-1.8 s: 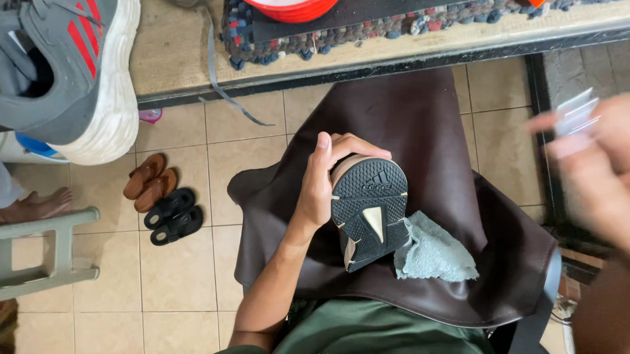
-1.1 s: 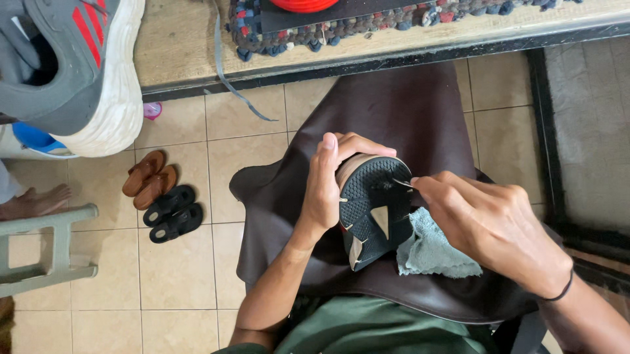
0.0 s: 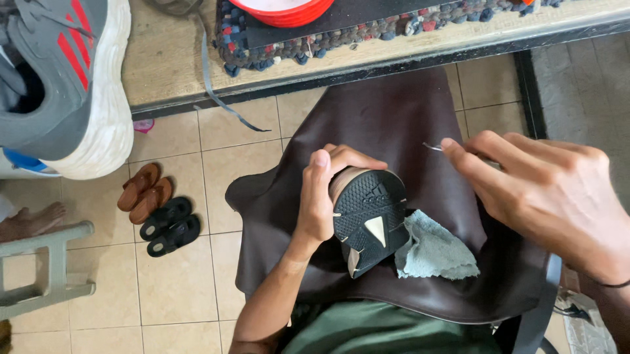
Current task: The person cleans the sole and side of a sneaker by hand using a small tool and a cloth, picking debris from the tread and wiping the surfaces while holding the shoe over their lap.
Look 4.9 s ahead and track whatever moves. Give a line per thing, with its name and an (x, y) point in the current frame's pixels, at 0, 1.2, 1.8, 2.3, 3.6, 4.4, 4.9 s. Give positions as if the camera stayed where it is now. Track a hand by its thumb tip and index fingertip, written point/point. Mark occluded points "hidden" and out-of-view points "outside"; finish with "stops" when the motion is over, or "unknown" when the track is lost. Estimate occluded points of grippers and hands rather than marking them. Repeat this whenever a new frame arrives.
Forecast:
small metal pick tool: (443, 150) (409, 191) (390, 185) (392, 193) (387, 196) (397, 202) (402, 202)
right hand: (477, 157)/(442, 153) (442, 192)/(405, 184) (413, 209)/(396, 189) (416, 215)/(398, 194) (415, 211)/(394, 199) (428, 214)/(397, 203) (411, 207)/(401, 197)

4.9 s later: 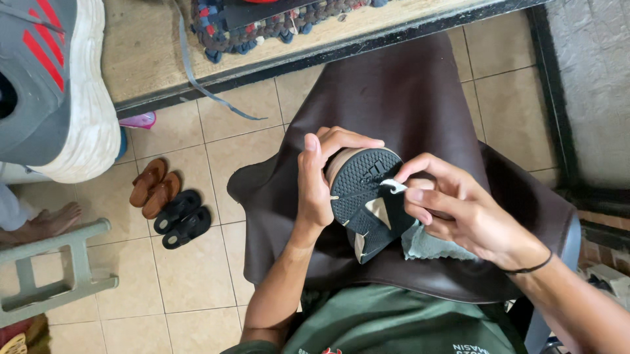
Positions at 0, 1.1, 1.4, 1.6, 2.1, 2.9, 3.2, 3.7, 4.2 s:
beige sneaker with black sole: (369, 202) (363, 199) (364, 198) (363, 198) (358, 195) stops
small metal pick tool: (400, 188) (398, 185) (392, 185) (394, 181) (389, 162) (402, 176) (377, 167) (398, 174) (440, 168)
left hand: (307, 138)/(378, 152) (298, 135)/(370, 149) (299, 134)/(371, 149) (302, 133)/(372, 146) (297, 124)/(365, 137) (292, 121)/(362, 136) (295, 123)/(364, 139) (298, 126)/(366, 138) (301, 126)/(365, 139)
right hand: (409, 192)/(399, 182) (407, 193)/(396, 183) (418, 195)/(391, 183) (415, 185)/(389, 185) (394, 171)/(388, 167) (392, 180)/(381, 166) (398, 180)/(378, 166) (393, 181)/(383, 173) (449, 166)/(438, 147)

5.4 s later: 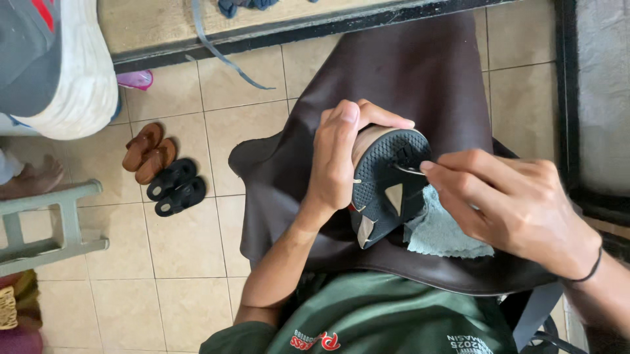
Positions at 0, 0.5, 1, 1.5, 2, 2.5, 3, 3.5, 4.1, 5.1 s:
beige sneaker with black sole: (388, 185) (393, 184) (395, 185) (394, 184) (392, 182) (394, 176) (385, 176) (359, 178) (368, 183) (371, 178)
small metal pick tool: (418, 173) (433, 174) (429, 174) (423, 169) (431, 159) (423, 159) (433, 174) (463, 239) (423, 164) (419, 181)
left hand: (348, 112)/(409, 131) (355, 108)/(415, 131) (358, 109)/(417, 130) (356, 107)/(419, 129) (356, 101)/(416, 125) (355, 104)/(414, 121) (340, 92)/(401, 121) (303, 96)/(366, 121) (315, 99)/(381, 129) (311, 107)/(379, 122)
right hand: (441, 178)/(435, 170) (438, 180)/(427, 170) (452, 182)/(438, 173) (459, 172)/(438, 170) (447, 152)/(438, 163) (439, 171)/(434, 165) (447, 180)/(444, 189) (473, 256)/(443, 229) (437, 179)/(431, 161) (411, 180)/(405, 162)

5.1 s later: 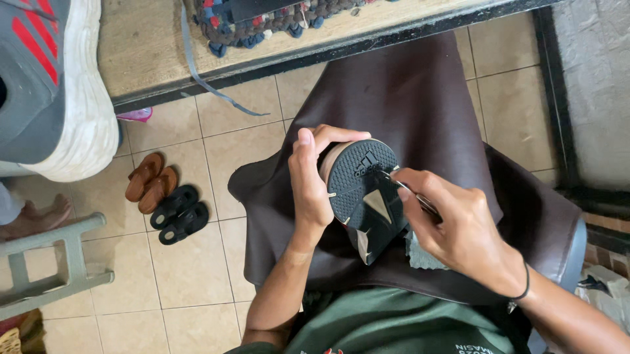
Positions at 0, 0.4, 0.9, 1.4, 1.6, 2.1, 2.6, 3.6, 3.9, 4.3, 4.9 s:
beige sneaker with black sole: (365, 197) (363, 196) (369, 197) (377, 199) (376, 198) (373, 196) (370, 196) (359, 198) (355, 202) (375, 208) (372, 194)
small metal pick tool: (413, 196) (422, 184) (402, 173) (396, 187) (415, 181) (422, 192) (416, 191) (448, 188) (464, 270) (473, 211) (406, 171)
left hand: (301, 135)/(368, 142) (294, 130)/(362, 141) (306, 134)/(369, 141) (315, 137)/(380, 141) (310, 132)/(376, 140) (304, 131)/(374, 138) (304, 130)/(371, 139) (292, 126)/(360, 142) (291, 134)/(356, 148) (315, 138)/(382, 157) (316, 126)/(381, 146)
right hand: (406, 195)/(398, 178) (413, 187)/(407, 174) (417, 188)/(401, 174) (402, 192)/(396, 189) (416, 188)/(410, 176) (411, 189)/(401, 178) (409, 188)/(399, 178) (457, 203)/(441, 186) (484, 287)/(465, 277) (460, 224)/(460, 202) (421, 186)/(413, 168)

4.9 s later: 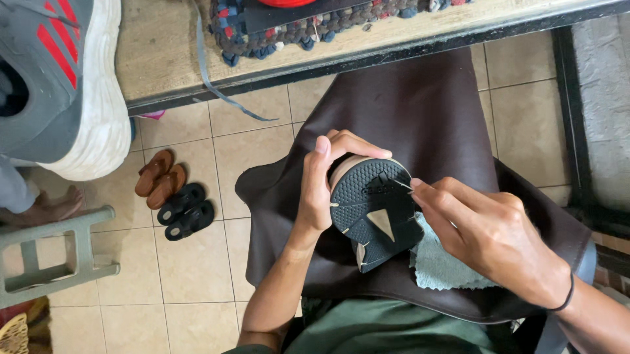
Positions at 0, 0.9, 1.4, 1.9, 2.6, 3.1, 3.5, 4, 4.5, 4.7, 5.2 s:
beige sneaker with black sole: (374, 210) (383, 211) (379, 203) (390, 203) (387, 202) (379, 200) (380, 202) (381, 205) (385, 204) (386, 210) (384, 219)
small metal pick tool: (409, 188) (419, 193) (472, 187) (407, 190) (414, 190) (417, 188) (408, 196) (408, 196) (404, 188) (413, 192) (410, 192)
left hand: (321, 142)/(386, 162) (329, 142)/(394, 161) (326, 151)/(393, 148) (336, 148)/(404, 153) (340, 149)/(407, 152) (320, 141)/(387, 148) (325, 148)/(393, 155) (325, 153)/(395, 160) (336, 154)/(401, 154) (339, 156)/(405, 158) (334, 161)/(402, 162)
right hand: (424, 203)/(417, 185) (433, 203)/(420, 190) (467, 192)/(457, 176) (422, 199)/(414, 187) (434, 199)/(412, 188) (436, 194)/(414, 183) (432, 199)/(400, 193) (432, 206)/(412, 196) (426, 204)/(410, 188) (432, 208)/(416, 188) (435, 209)/(421, 193)

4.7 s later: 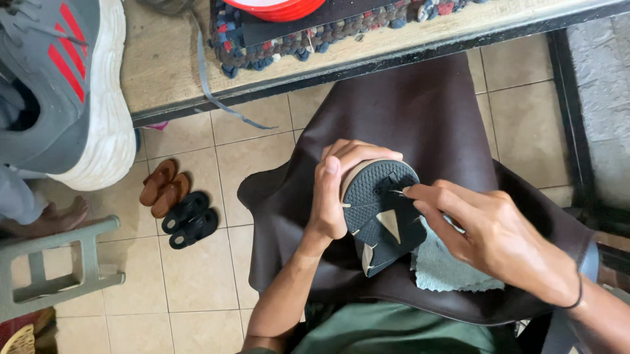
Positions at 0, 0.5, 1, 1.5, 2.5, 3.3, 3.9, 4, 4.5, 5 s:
small metal pick tool: (408, 196) (406, 195) (397, 198) (406, 197) (403, 195) (437, 184) (461, 136) (464, 147) (402, 180) (407, 177)
left hand: (334, 163)/(399, 163) (329, 167)/(396, 166) (327, 169)/(396, 165) (335, 166)/(397, 161) (340, 163)/(405, 163) (353, 159)/(401, 155) (375, 138)/(379, 153) (355, 130)/(362, 152) (343, 137)/(350, 133) (354, 139)/(366, 130)
right hand: (428, 211)/(411, 192) (431, 212)/(416, 196) (425, 212)/(403, 200) (453, 209)/(403, 198) (421, 202)/(410, 193) (433, 187)/(428, 174) (465, 144)/(462, 135) (468, 154)/(464, 144) (414, 186)/(404, 177) (431, 194)/(407, 178)

